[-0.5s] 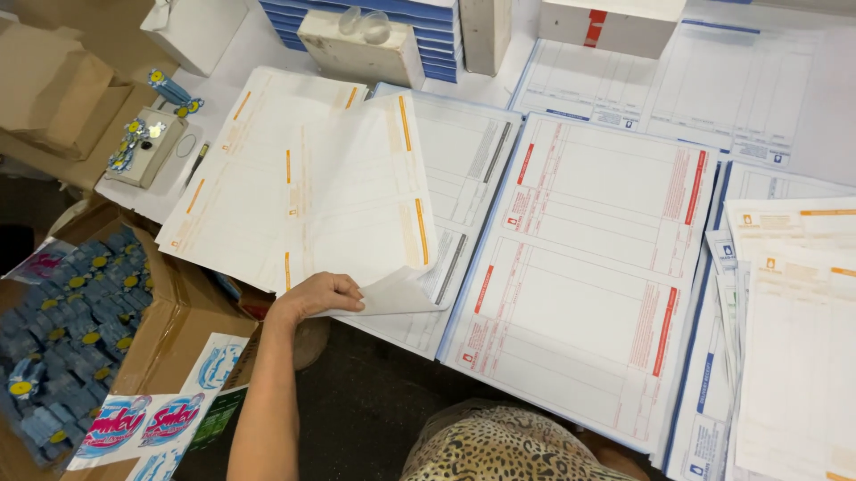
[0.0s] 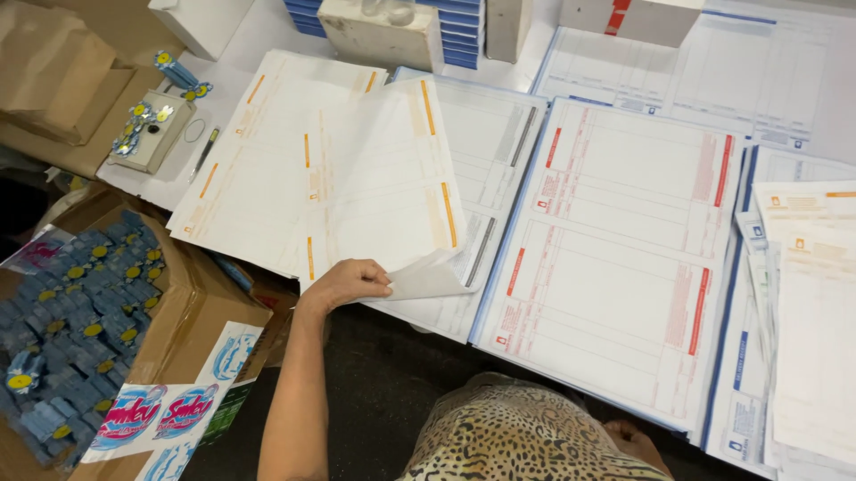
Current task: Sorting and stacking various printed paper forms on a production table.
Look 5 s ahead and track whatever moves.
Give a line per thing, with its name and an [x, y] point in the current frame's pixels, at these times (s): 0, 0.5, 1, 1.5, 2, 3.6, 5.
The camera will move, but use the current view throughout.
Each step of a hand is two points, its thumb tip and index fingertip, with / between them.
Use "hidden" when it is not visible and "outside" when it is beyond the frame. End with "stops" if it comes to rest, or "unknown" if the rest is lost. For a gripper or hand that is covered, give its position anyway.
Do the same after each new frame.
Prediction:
bundle of collated printed forms: [809, 327] [809, 327] [809, 327] hidden hidden [785, 263] outside
orange-topped set of forms: [381, 187] [381, 177] [394, 223] [406, 233] [403, 233] [378, 207] [597, 232]
left hand: [389, 292]/[384, 292] [393, 282]/[388, 278] [402, 271]/[401, 264] [402, 265]/[399, 261] [402, 261]/[398, 258] [371, 228]/[361, 198] [569, 307]/[562, 296]
right hand: [605, 424]/[604, 428] [594, 416]/[592, 417] [585, 419]/[582, 414] [574, 412]/[573, 409] [697, 396]/[695, 402] [788, 358]/[805, 310] outside

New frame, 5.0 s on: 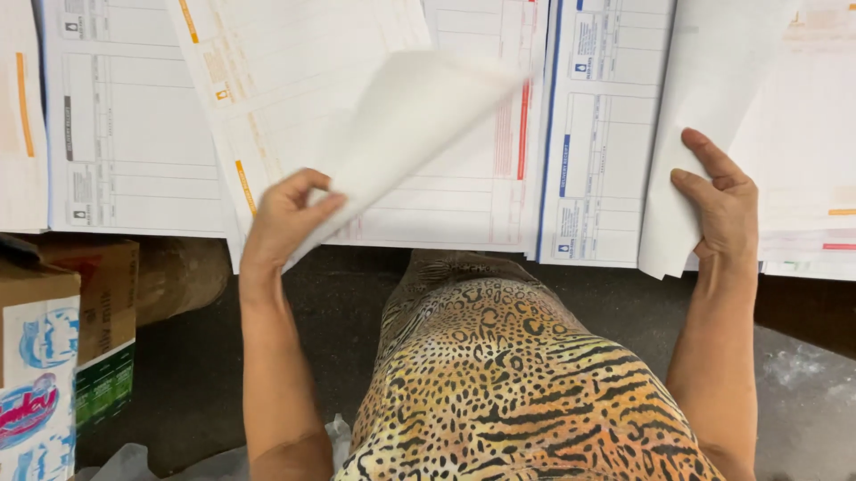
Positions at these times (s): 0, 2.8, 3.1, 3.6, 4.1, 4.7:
bundle of collated printed forms: [762, 134] hidden [774, 82] [771, 15] [708, 79] [720, 31]
orange-topped set of forms: [341, 107] [701, 84] hidden hidden hidden hidden
left hand: [341, 204]/[332, 194] [656, 239]/[661, 237] [679, 202]/[666, 207] [739, 85]/[745, 75] [428, 20]/outside outside

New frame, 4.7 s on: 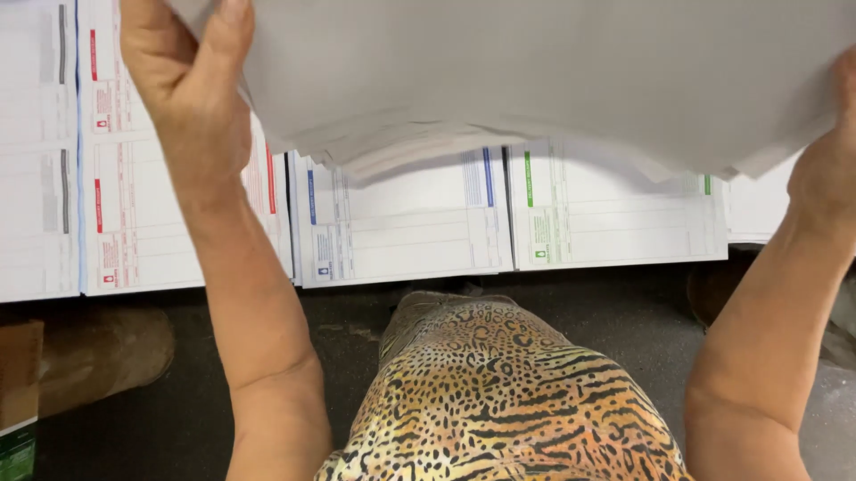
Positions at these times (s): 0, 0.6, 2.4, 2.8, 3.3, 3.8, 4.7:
orange-topped bundle of forms: hidden hidden hidden outside outside outside [57, 218]
left hand: [259, 8]/outside [310, 90]/[256, 34] [209, 214]/[196, 183] outside outside outside outside
right hand: [740, 77]/[769, 52] [749, 95]/[805, 56] [604, 129]/[601, 109] [439, 202]/[433, 195] [325, 220]/[321, 211] [250, 226]/[243, 217] [122, 324]/[122, 320]

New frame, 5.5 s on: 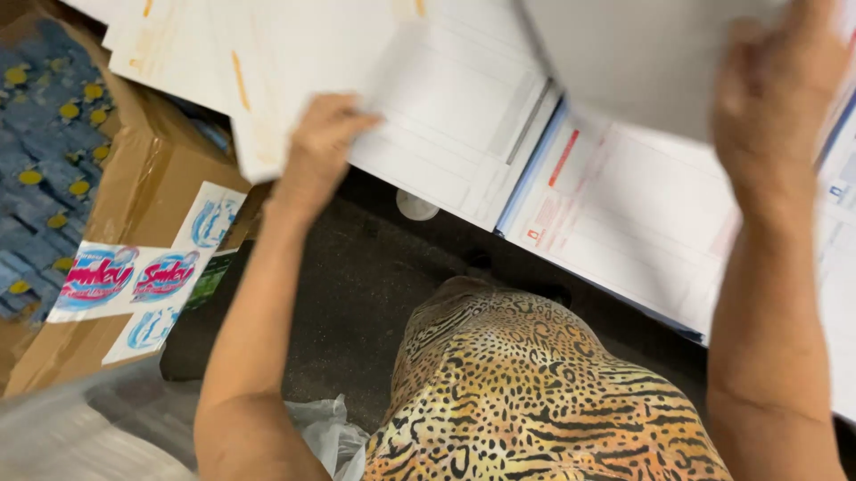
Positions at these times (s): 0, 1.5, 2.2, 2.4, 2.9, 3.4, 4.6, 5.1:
orange-topped bundle of forms: [655, 60] outside outside outside outside outside outside outside
orange-printed form sheets: [321, 60] [613, 124] [619, 90] [643, 86] [766, 167] [750, 164] [723, 164] hidden
left hand: [368, 125]/[382, 122] [615, 260]/[648, 244] [550, 162]/[543, 129] [603, 156]/[631, 129] [755, 330]/[775, 311] [739, 296]/[718, 285] [745, 310]/[770, 296] outside
right hand: [749, 46]/outside outside [824, 360]/[824, 351] [823, 346]/[830, 337] outside outside [792, 326]/[806, 278] unknown

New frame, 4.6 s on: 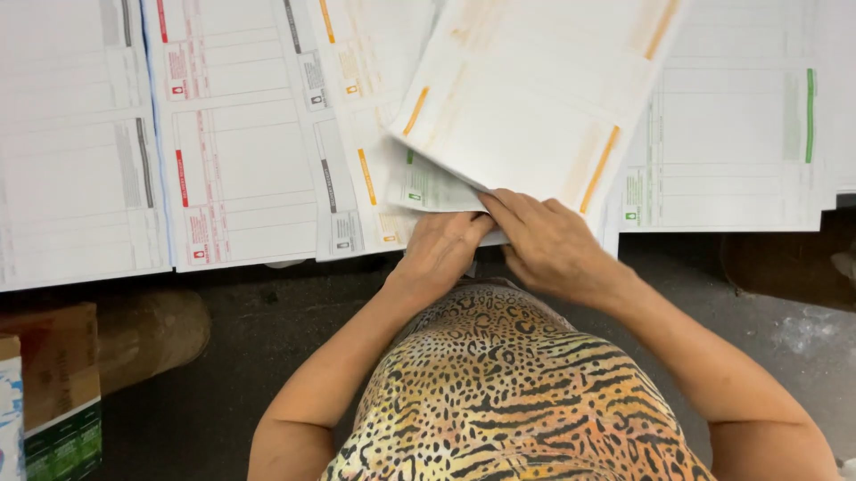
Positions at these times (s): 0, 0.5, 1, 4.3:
orange-topped bundle of forms: [542, 80] [648, 87] [749, 93] [616, 120]
left hand: [475, 239]/[491, 216] [609, 236]/[627, 223] [656, 211]/[648, 219] [269, 245]/[278, 221]

